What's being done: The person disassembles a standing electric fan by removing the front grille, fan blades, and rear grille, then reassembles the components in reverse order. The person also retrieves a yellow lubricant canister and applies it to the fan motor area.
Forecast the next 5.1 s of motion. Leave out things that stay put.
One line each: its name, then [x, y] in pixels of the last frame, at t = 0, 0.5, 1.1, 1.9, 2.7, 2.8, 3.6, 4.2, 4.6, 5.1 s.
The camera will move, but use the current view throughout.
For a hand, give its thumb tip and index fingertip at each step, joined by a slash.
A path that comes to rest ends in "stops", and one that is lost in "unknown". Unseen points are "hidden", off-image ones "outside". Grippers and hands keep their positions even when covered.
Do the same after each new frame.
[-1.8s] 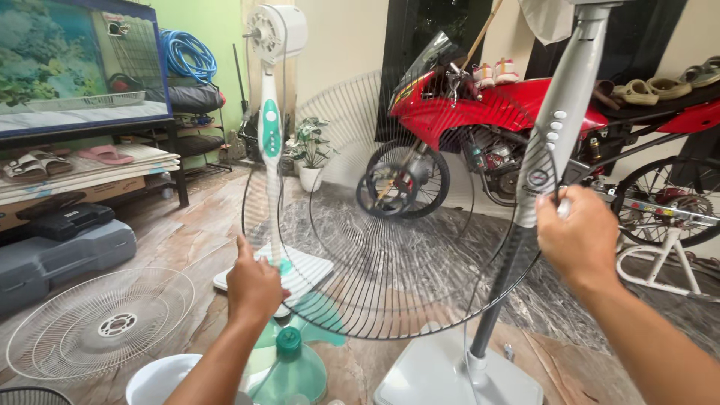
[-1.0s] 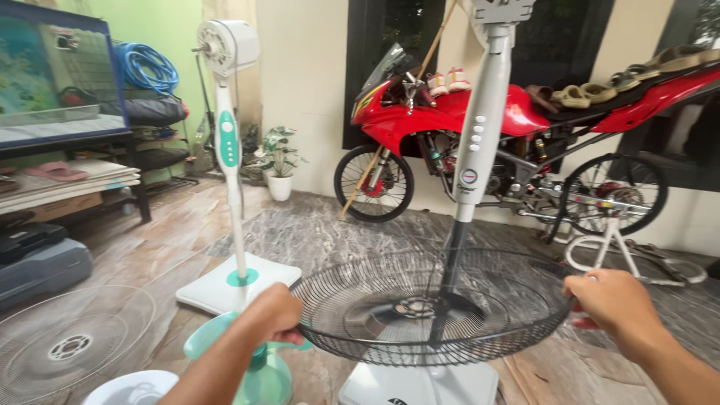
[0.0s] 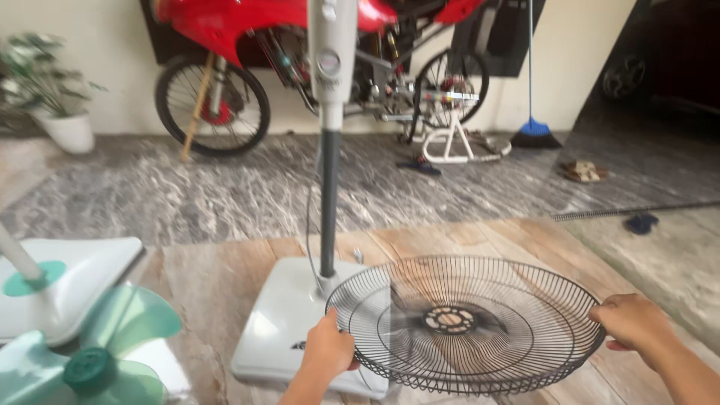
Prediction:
black wire rear fan grille: [459, 322] [467, 344] [466, 351] [509, 345] [471, 332] [471, 332] [471, 332] [471, 332] hidden hidden
left hand: [340, 335]/[335, 312] [384, 353]/[385, 337] [405, 371]/[404, 350] outside/[483, 389] [371, 375]/[377, 354] [364, 376]/[369, 359] [318, 384]/[324, 372] outside outside outside
right hand: [593, 314]/[594, 316] [601, 388]/[613, 392] [511, 381]/[520, 372] [485, 377]/[488, 368] [417, 387]/[413, 373] [418, 391]/[413, 374] [382, 370]/[378, 352] [334, 378]/[327, 362] [260, 365]/[255, 346] outside

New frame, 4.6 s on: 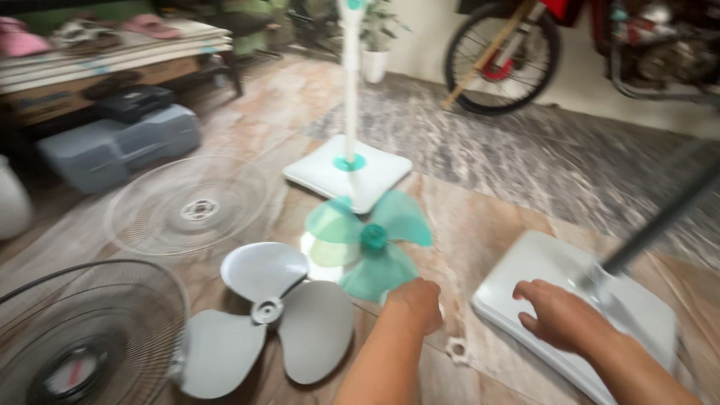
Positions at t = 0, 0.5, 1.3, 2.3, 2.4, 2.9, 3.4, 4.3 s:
black wire front fan grille: [81, 343] [81, 343] [59, 366] [118, 267] [104, 283] [211, 232] [685, 314] [645, 241]
gray plastic grille rim ring: [81, 335] [81, 335] [50, 374] [123, 265] [109, 278] [222, 218] [559, 298] [559, 255]
round white logo cap with red lettering: [76, 372] [76, 372] [75, 375] hidden hidden [272, 262] hidden hidden
left hand: [429, 316]/[430, 305] [255, 334]/[262, 325] [179, 383]/[175, 380] [112, 239]/[123, 231] [98, 209]/[111, 208] [311, 128]/[284, 132] [532, 254]/[497, 231] [517, 203]/[496, 194]
right hand: [521, 318]/[518, 300] [409, 297]/[403, 280] [393, 308]/[389, 295] [439, 271]/[434, 251] [455, 266]/[448, 246] [489, 220]/[494, 212] [578, 222]/[574, 250] [555, 217]/[557, 218]

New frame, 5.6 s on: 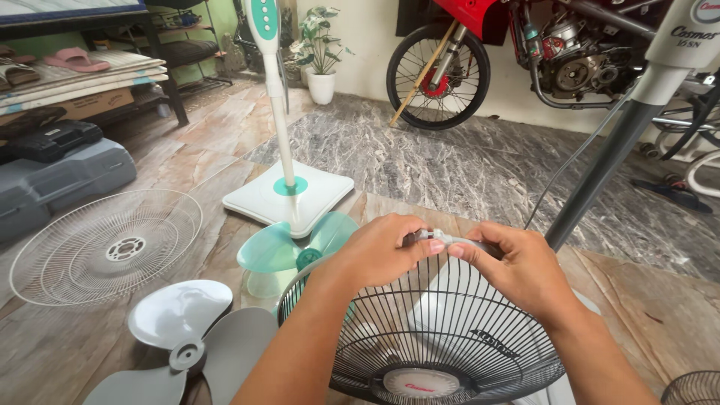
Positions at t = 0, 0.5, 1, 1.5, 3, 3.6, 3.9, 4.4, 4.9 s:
black wire front fan grille: [419, 335] [415, 340] [416, 339] [419, 335] [436, 317] [427, 311] [428, 307] [428, 303] [422, 306]
gray plastic grille rim ring: [419, 317] [415, 321] [418, 320] [422, 315] [440, 305] [428, 297] [431, 295] [431, 293] [422, 290]
round white logo cap with red lettering: [421, 384] [416, 390] [414, 390] [417, 385] [422, 359] [423, 356] [424, 353] [427, 347] [420, 355]
left hand: [440, 246]/[417, 244] [436, 238]/[423, 263] [436, 260]/[423, 253] [436, 257]/[425, 241] [450, 249]/[435, 229] [445, 230]/[432, 217] [444, 230]/[432, 212] [445, 239]/[432, 210] [415, 224]/[392, 237]
right hand: [455, 251]/[469, 254] [451, 253]/[474, 264] [449, 256]/[468, 258] [451, 249]/[466, 246] [480, 215]/[499, 246] [455, 197]/[468, 218] [457, 196]/[472, 223] [459, 207]/[464, 209] [447, 250]/[457, 219]

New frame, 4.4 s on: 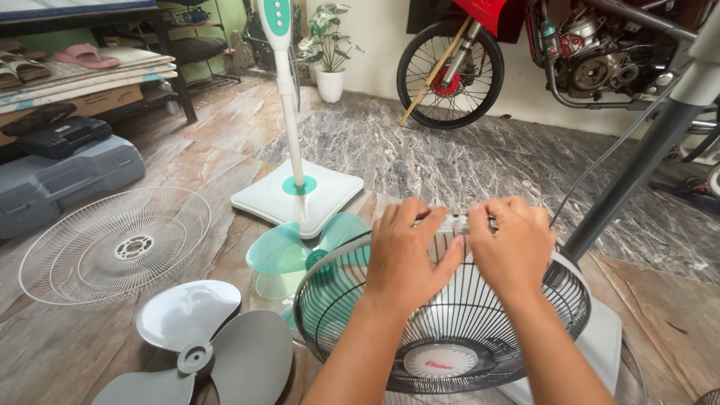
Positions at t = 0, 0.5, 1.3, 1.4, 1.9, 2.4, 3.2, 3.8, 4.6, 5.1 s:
black wire front fan grille: [441, 313] [434, 316] [320, 217] [299, 202] [317, 210] [361, 220] [383, 243] [395, 246] [409, 270] [435, 264]
gray plastic grille rim ring: [443, 301] [433, 306] [430, 347] [448, 335] [494, 245] [501, 261] [483, 263] [448, 271] stops
round white logo cap with red lettering: [440, 361] [433, 369] [361, 237] [342, 218] [351, 239] [399, 249] [405, 273] [417, 273] [417, 269] [417, 267]
left hand: [460, 244]/[446, 213] [427, 227]/[401, 240] [268, 155]/[279, 189] [235, 149]/[252, 180] [264, 148]/[270, 177] [316, 162]/[319, 190] [382, 217]/[354, 214] [407, 220]/[379, 215] [463, 291]/[459, 268] [440, 347]/[430, 331]
right hand: [475, 209]/[479, 211] [462, 256]/[473, 222] [525, 229]/[526, 214] [543, 229]/[543, 220] [596, 241]/[589, 251] [550, 278]/[555, 285] [501, 310]/[519, 304] [460, 306]/[465, 292] [568, 257]/[523, 278] [512, 300]/[536, 281]

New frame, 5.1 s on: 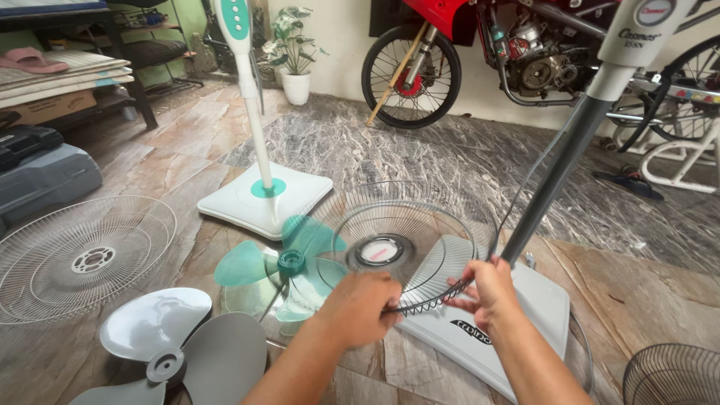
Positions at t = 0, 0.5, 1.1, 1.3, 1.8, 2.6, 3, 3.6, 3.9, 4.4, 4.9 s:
black wire front fan grille: [396, 247] [415, 297] [390, 283] [384, 277] [368, 268] [326, 196] [355, 216] [391, 267] [369, 257] [354, 246] [337, 235]
round white logo cap with red lettering: [379, 251] [393, 303] [375, 293] [372, 278] [362, 263] [309, 190] [343, 217] [376, 268] [355, 254] [344, 245] [330, 231]
left hand: [399, 322]/[390, 308] [366, 316]/[356, 291] [352, 261]/[366, 277] [351, 254]/[362, 261] [344, 249]/[348, 252] [359, 256]/[369, 265] [322, 212]/[303, 234] [360, 257]/[371, 272] [343, 238]/[360, 247] [335, 229]/[307, 281] [316, 212]/[296, 248]
right hand: [467, 277]/[490, 260] [469, 228]/[469, 189] [463, 224]/[449, 160] [477, 245]/[442, 168] [428, 228]/[417, 195] [442, 171]/[426, 137] [495, 198]/[482, 164] [477, 230]/[465, 201] [471, 222]/[462, 192] [472, 218]/[464, 184] [464, 231]/[455, 193]

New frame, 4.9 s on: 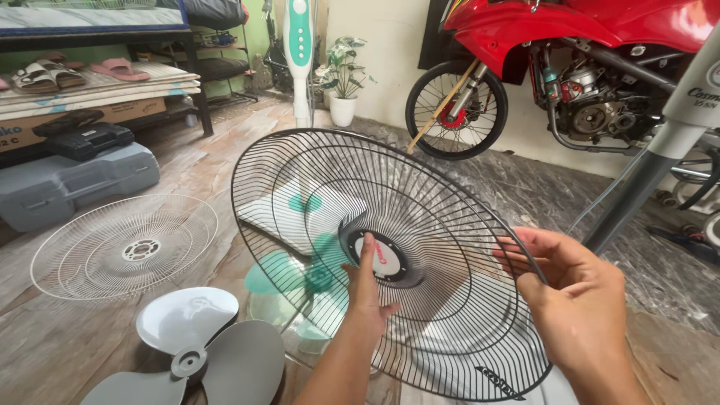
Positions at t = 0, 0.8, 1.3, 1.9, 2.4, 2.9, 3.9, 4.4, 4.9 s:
black wire front fan grille: [388, 261] [388, 246] [424, 250] [454, 252] [453, 265] [448, 277] [445, 290] [432, 291] [408, 270]
round white logo cap with red lettering: [379, 255] [415, 213] [428, 211] [444, 208] stops
left hand: [368, 237]/[341, 267] [377, 253]/[363, 253] [381, 245]/[386, 249] [402, 273]/[401, 289] [382, 325]/[352, 319] [372, 326]/[358, 307] [413, 310]/[375, 316] [411, 310]/[376, 309] [431, 324]/[423, 314]
right hand: [520, 273]/[514, 234] [515, 251]/[511, 213] [553, 233]/[553, 206] [587, 252]/[590, 223] [580, 289]/[587, 262] [561, 313]/[573, 295] [505, 328]/[508, 330] [491, 316]/[487, 334] [477, 311]/[472, 314]

